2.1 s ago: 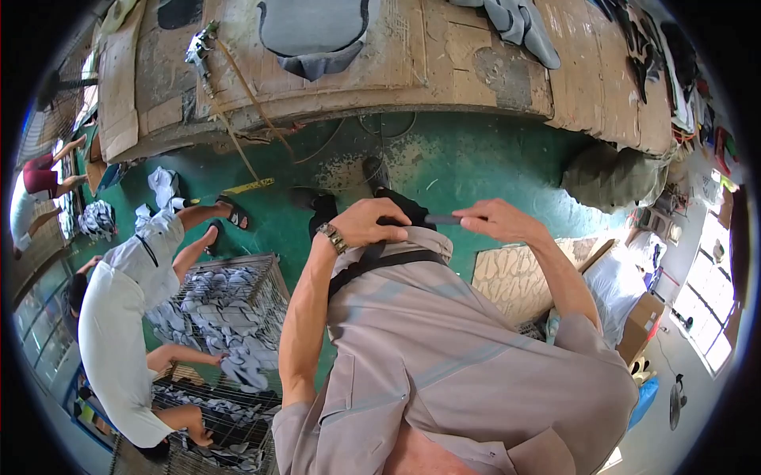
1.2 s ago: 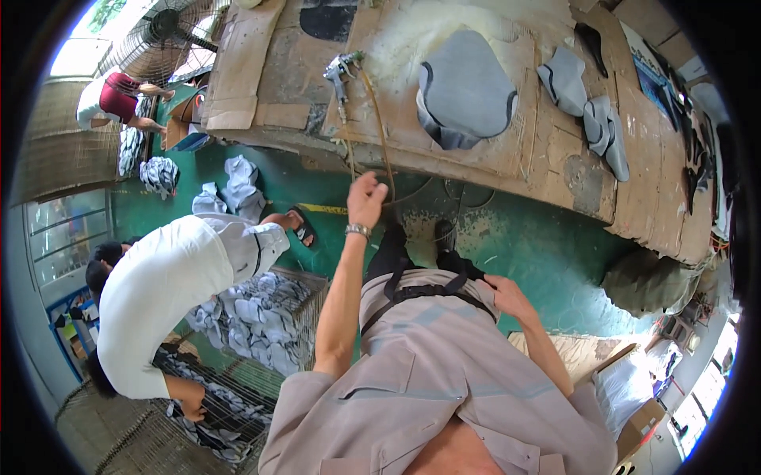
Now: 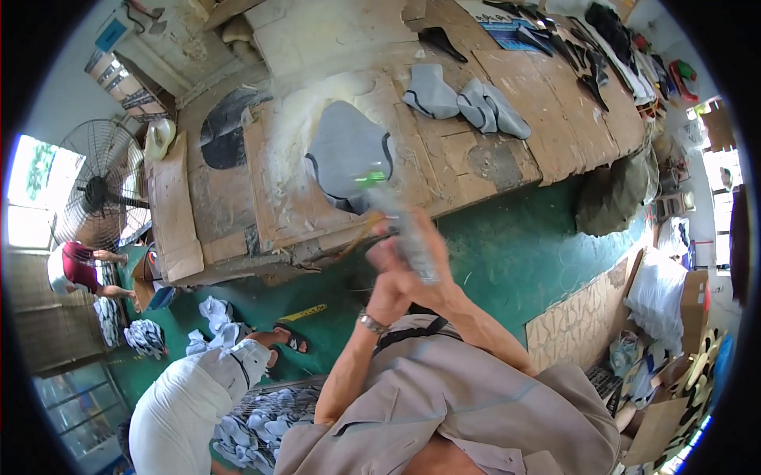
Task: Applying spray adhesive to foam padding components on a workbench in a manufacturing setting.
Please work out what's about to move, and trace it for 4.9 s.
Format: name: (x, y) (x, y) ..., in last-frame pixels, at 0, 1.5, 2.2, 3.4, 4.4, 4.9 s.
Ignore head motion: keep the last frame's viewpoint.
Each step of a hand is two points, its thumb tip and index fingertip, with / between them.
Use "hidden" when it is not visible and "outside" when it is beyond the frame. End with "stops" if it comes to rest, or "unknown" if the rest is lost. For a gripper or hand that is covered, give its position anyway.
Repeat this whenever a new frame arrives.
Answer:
metal spray gun with green collar: (402, 226) (462, 381) (542, 320) (570, 295) (478, 358) (413, 401)
gray saddle-shaped pad with black trim: (350, 150) (355, 152) (376, 107) (486, 163) stops
left hand: (418, 283)/(418, 273) (337, 165)/(331, 159) (350, 88)/(344, 82) (401, 269)/(399, 263) (342, 326)/(344, 322) (342, 322)/(344, 320)
right hand: (380, 248)/(392, 206) (472, 399)/(471, 350) (531, 339)/(545, 299) (560, 317)/(565, 272) (479, 372)/(495, 316) (420, 411)/(426, 363)

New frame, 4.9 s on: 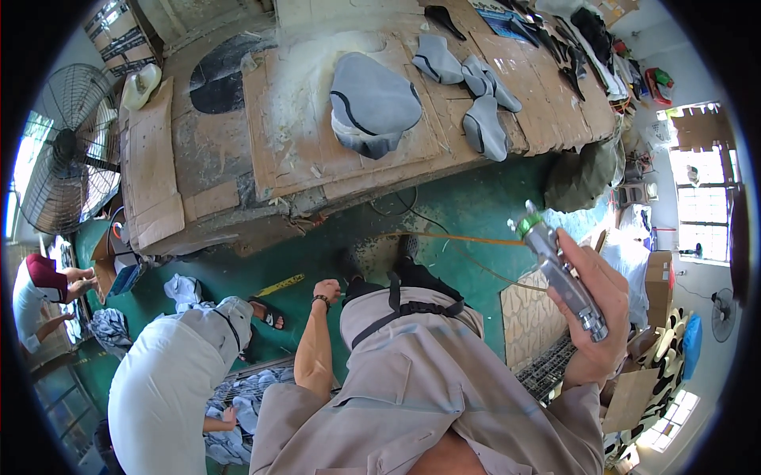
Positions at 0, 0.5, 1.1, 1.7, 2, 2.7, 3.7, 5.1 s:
metal spray gun with green collar: (560, 273) (505, 327) (528, 336) (563, 292) (585, 262) (597, 214) (604, 229) (603, 236)
gray saddle-shaped pad with black trim: (375, 95) (375, 95) (381, 95) (391, 94) (400, 92) (467, 75) (406, 88) (459, 104)
left hand: (336, 285)/(339, 283) (327, 239)/(329, 239) (363, 98)/(360, 88) (350, 101)/(347, 93) (343, 101)/(342, 94) (337, 215)/(333, 208) (348, 112)/(347, 102) (450, 143)/(447, 130)
right hand: (554, 293)/(563, 233) (512, 334)/(521, 270) (537, 346)/(541, 298) (561, 310)/(568, 257) (591, 286)/(584, 237) (593, 228)/(595, 183) (611, 239)/(599, 206) (604, 255)/(601, 216)

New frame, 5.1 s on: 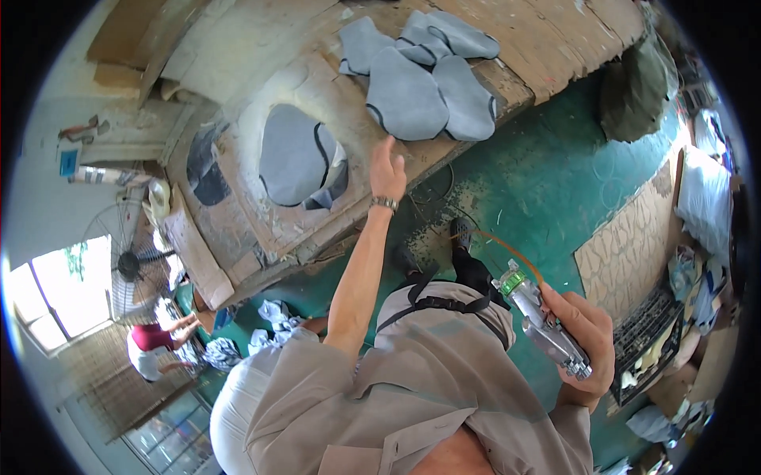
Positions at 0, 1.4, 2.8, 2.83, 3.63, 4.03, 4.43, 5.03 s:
metal spray gun with green collar: (542, 321) (292, 416) (362, 438) (364, 437) (472, 388) (510, 308) (437, 297) (358, 385)
left hand: (398, 156)/(391, 141) (365, 294)/(368, 292) (283, 168)/(279, 159) (283, 168)/(279, 160) (256, 173)/(253, 162) (319, 261)/(321, 257) (374, 310)/(378, 311) (363, 303)/(365, 299)
right hand: (540, 350)/(546, 283) (300, 425)/(277, 390) (378, 443)/(352, 419) (380, 442)/(353, 418) (474, 407)/(475, 353) (502, 326)/(499, 275) (441, 319)/(423, 274) (378, 399)/(333, 362)

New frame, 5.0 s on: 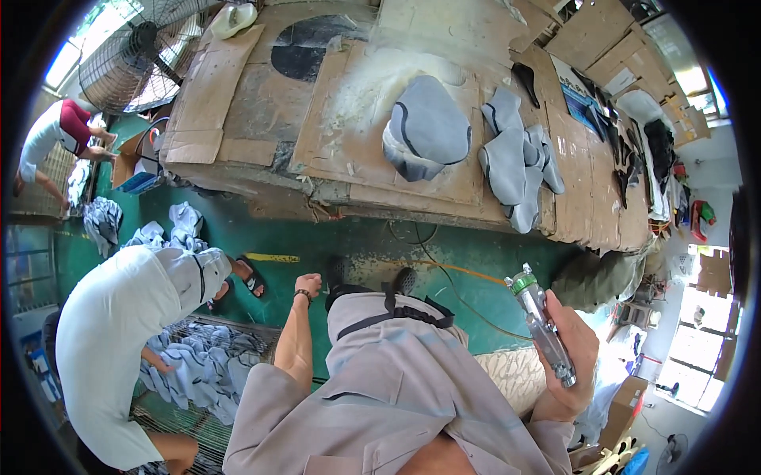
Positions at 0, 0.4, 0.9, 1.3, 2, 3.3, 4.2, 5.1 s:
metal spray gun with green collar: (542, 325) (513, 304) (520, 337) (560, 318) (563, 317) (578, 349) (558, 369) (562, 363)
gray saddle-shaped pad with black trim: (432, 121) (432, 121) (432, 121) (432, 121) (432, 121) (432, 121) (437, 122) (572, 112)
left hand: (318, 277)/(321, 275) (320, 288)/(322, 288) (308, 286)/(310, 284) (321, 307)/(323, 305) (321, 280)/(323, 278) (354, 188)/(353, 181) (419, 114)/(417, 107) (574, 84)/(576, 77)
right hand: (539, 346)/(552, 295) (513, 320)/(517, 279) (522, 363)/(534, 302) (556, 340)/(577, 288) (557, 330)/(581, 286) (576, 371)/(584, 325) (550, 386)/(572, 344) (552, 376)/(573, 346)

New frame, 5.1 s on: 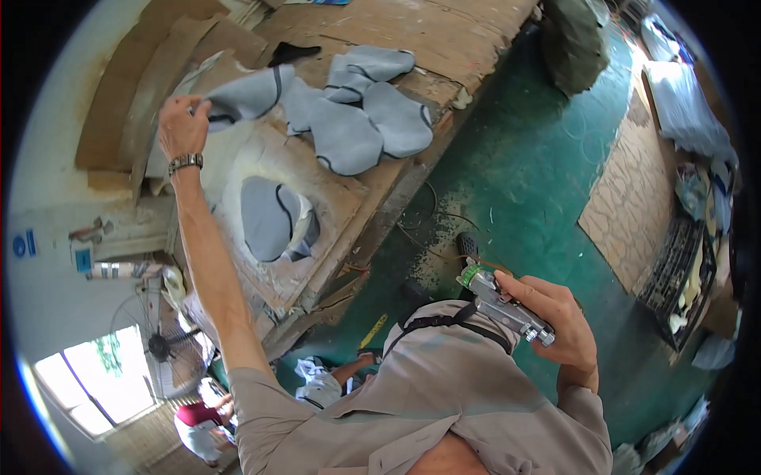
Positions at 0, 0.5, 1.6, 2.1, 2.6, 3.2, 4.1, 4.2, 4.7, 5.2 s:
metal spray gun with green collar: (505, 306) (554, 285) (371, 334) (282, 397) (250, 425) (297, 461) (349, 434) (356, 434) (411, 397) (394, 361)
gray saddle-shaped pad with black trim: (247, 97) (431, 67) (428, 87) stops
left hand: (208, 106)/(202, 102) (414, 92)/(410, 81) (395, 355)/(397, 351) (378, 328)/(379, 325) (380, 314)/(383, 312) (340, 299)/(343, 297) (260, 229)/(257, 224) (260, 230)/(257, 225) (261, 239)/(259, 234) (262, 280)/(252, 271)
right hand: (512, 327)/(498, 275) (553, 307)/(558, 257) (386, 352)/(350, 297) (297, 418)/(263, 367) (259, 436)/(228, 403) (312, 468)/(270, 442) (371, 435)/(324, 410) (378, 434)/(331, 410) (425, 419)/(400, 370) (407, 370)/(371, 321)

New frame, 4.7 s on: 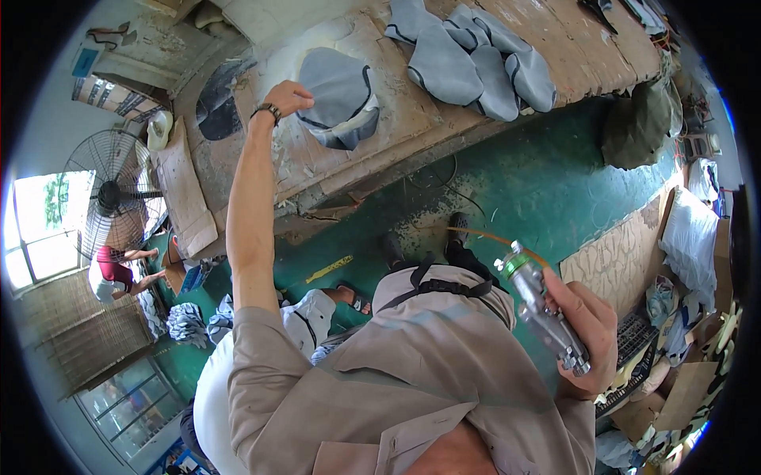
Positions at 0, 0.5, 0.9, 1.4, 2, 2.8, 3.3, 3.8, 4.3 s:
metal spray gun with green collar: (542, 309) (570, 252) (556, 267) (537, 266) (529, 167) (612, 71) (593, 85) (655, 162) (614, 124)
left hand: (310, 105)/(308, 99) (292, 143)/(287, 130) (336, 217)/(333, 210) (296, 180)/(293, 171) (526, 192)/(519, 196) (616, 104)/(615, 108) (587, 114)/(596, 120) (631, 190)/(627, 175) (352, 99)/(341, 88)
right hand: (543, 340)/(551, 271) (567, 269)/(575, 200) (562, 288)/(558, 210) (536, 294)/(541, 204) (579, 237)/(602, 207) (641, 159)/(657, 158) (638, 196)/(637, 190) (647, 165)/(642, 155) (614, 138)/(608, 131)

